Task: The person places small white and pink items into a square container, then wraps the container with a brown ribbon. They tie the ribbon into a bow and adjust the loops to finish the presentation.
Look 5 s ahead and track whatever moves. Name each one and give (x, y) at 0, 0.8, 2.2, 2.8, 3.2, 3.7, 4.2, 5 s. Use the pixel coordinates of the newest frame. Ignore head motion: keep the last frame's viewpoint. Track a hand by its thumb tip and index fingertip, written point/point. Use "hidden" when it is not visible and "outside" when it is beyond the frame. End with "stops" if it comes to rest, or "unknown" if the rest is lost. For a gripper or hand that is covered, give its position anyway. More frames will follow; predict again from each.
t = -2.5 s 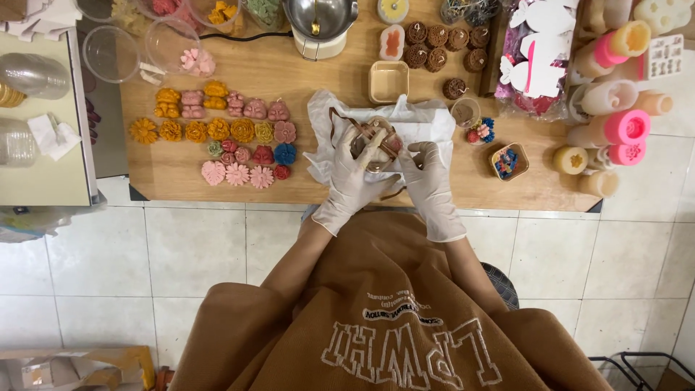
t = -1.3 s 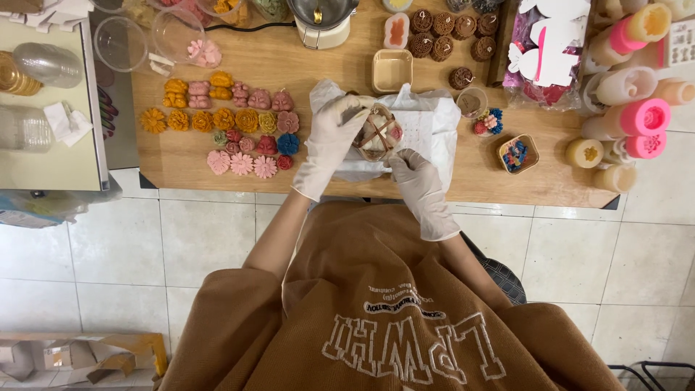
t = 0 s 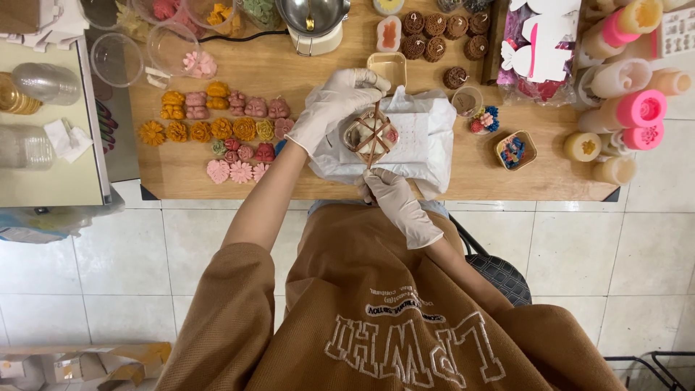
left hand: (379, 94)/(384, 89) (377, 93)/(386, 84) (380, 95)/(387, 83) (385, 99)/(393, 85) (385, 100)/(388, 88) (387, 101)/(386, 95) (388, 114)/(388, 115) (377, 147)/(388, 111)

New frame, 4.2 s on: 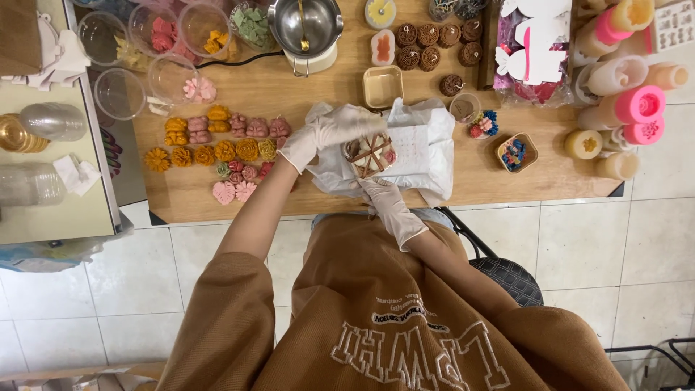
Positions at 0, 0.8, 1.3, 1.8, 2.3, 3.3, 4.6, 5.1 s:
square gift container with white and pink items: (369, 153) (367, 151) (366, 156) (336, 136) (298, 162) (291, 168) (276, 165) (278, 151)
brown ribbon: (372, 151) (371, 149) (371, 154) (336, 132) (292, 154) (285, 162) (262, 155) (266, 141)
left hand: (380, 129)/(380, 129) (371, 162)/(379, 126) (371, 170)/(382, 132) (331, 131)/(354, 101) (288, 164)/(321, 123) (281, 171)/(316, 126) (253, 170)/(292, 107) (259, 154)/(294, 97)
right hand: (361, 179)/(358, 189) (361, 179)/(360, 186) (355, 179)/(352, 189) (357, 183)/(354, 181) (340, 154)/(340, 142) (354, 114)/(343, 77) (312, 158)/(315, 116) (313, 137)/(322, 130)

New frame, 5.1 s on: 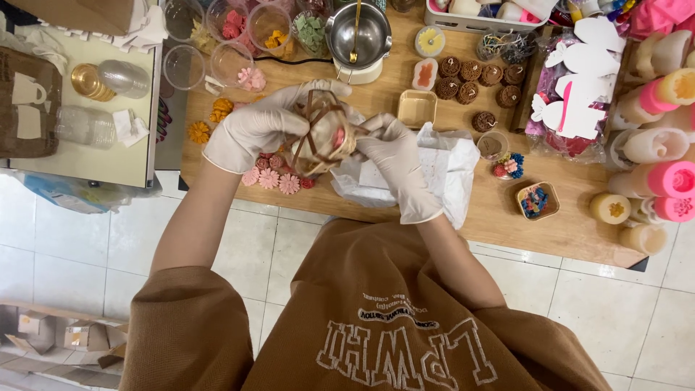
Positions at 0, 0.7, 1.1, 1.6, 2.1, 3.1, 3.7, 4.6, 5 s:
square gift container with white and pink items: (320, 135) (349, 123) (357, 124) (359, 119) (368, 131) (354, 161) (353, 167) (370, 183) (379, 175)
brown ribbon: (311, 127) (340, 113) (351, 116) (353, 113) (364, 129) (345, 159) (346, 169) (366, 188) (383, 172)
left hand: (305, 131)/(346, 93) (333, 107)/(351, 107) (345, 108)/(360, 110) (348, 106)/(358, 100) (358, 124)/(367, 117) (342, 162)/(361, 151) (347, 170)/(367, 144) (359, 196)/(381, 156) (372, 159)/(380, 162)
right hand: (352, 136)/(361, 132) (364, 127)/(376, 116) (368, 136)/(379, 124) (380, 142)/(383, 139) (412, 150)/(415, 150) (393, 164)/(383, 158) (392, 183)/(393, 183) (381, 199)/(395, 185) (407, 174)/(405, 173)

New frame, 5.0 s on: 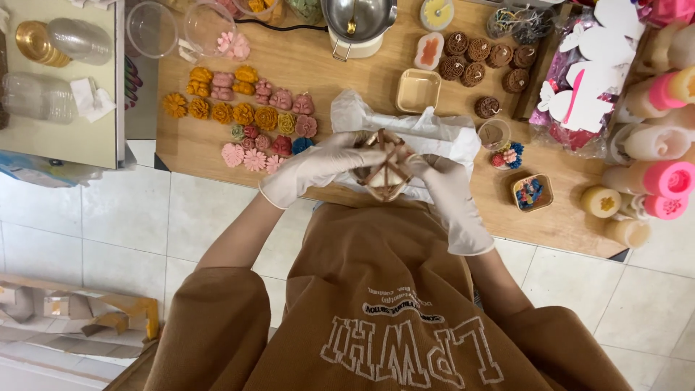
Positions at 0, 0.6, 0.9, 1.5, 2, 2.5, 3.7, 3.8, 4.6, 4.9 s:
square gift container with white and pink items: (382, 165) (416, 141) (421, 145) (402, 154) (400, 155) (393, 158) (396, 156) stops
brown ribbon: (387, 162) (426, 135) (431, 139) (404, 150) (403, 153) (399, 156) (401, 152) stops
left hand: (376, 150)/(383, 148) (381, 154)/(388, 155) (379, 167)/(384, 170) (371, 163)/(369, 163) (386, 164)/(369, 159) (393, 170)/(369, 141) (383, 179)/(352, 171) (390, 186)/(357, 172) (403, 184)/(379, 150) (406, 184)/(377, 164)
right hand: (414, 166)/(411, 162) (450, 133)/(445, 148) (453, 137)/(444, 145) (425, 146)/(427, 153) (422, 152)/(428, 148) (418, 154)/(435, 145) (420, 155)/(430, 149) (421, 156)/(430, 151) (433, 155)/(436, 156) (430, 166)/(432, 158)

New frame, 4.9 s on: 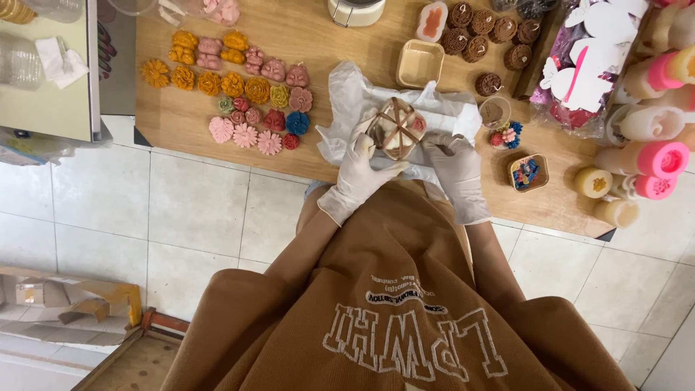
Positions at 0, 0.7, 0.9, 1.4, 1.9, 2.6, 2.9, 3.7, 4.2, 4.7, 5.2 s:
left hand: (404, 162)/(375, 140) (398, 154)/(373, 127) (398, 158)/(376, 121) (391, 157)/(372, 126) (343, 127)/(340, 115) (369, 132)/(372, 126) (391, 148)/(393, 134) (392, 146)/(396, 133) (400, 150)/(397, 142) (398, 144)/(392, 135) (409, 156)/(396, 131)
right hand: (428, 145)/(430, 137) (438, 134)/(442, 130) (439, 129)/(443, 128) (448, 134)/(454, 132) (450, 133)/(459, 131) (420, 138)/(429, 135) (408, 138)/(412, 135) (391, 151)/(401, 141) (415, 151)/(413, 142) (439, 124)/(436, 115) (429, 111)/(433, 109)

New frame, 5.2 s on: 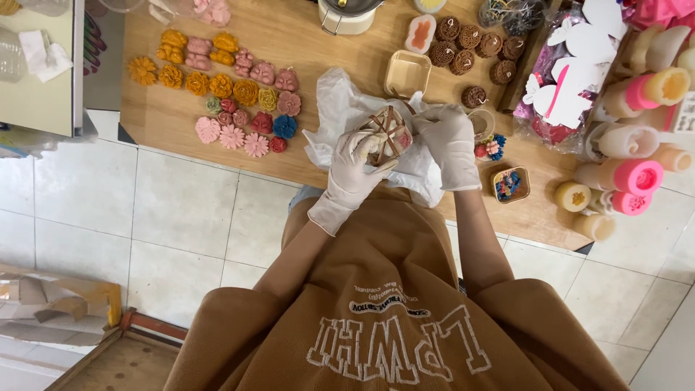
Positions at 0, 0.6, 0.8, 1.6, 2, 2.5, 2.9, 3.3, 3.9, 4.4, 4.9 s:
left hand: (394, 163)/(382, 138) (394, 160)/(380, 135) (395, 160)/(384, 138) (377, 148)/(375, 141) (382, 150)/(379, 137) (379, 147)/(371, 135) stops
right hand: (415, 118)/(419, 117) (426, 152)/(429, 148) (418, 154)/(422, 144) (389, 144)/(390, 126) (395, 111)/(385, 103) (381, 116)/(375, 111) (371, 116)/(368, 112) (375, 113)/(368, 104) (390, 140)/(381, 118) (384, 148)/(371, 123) (391, 136)/(375, 108)

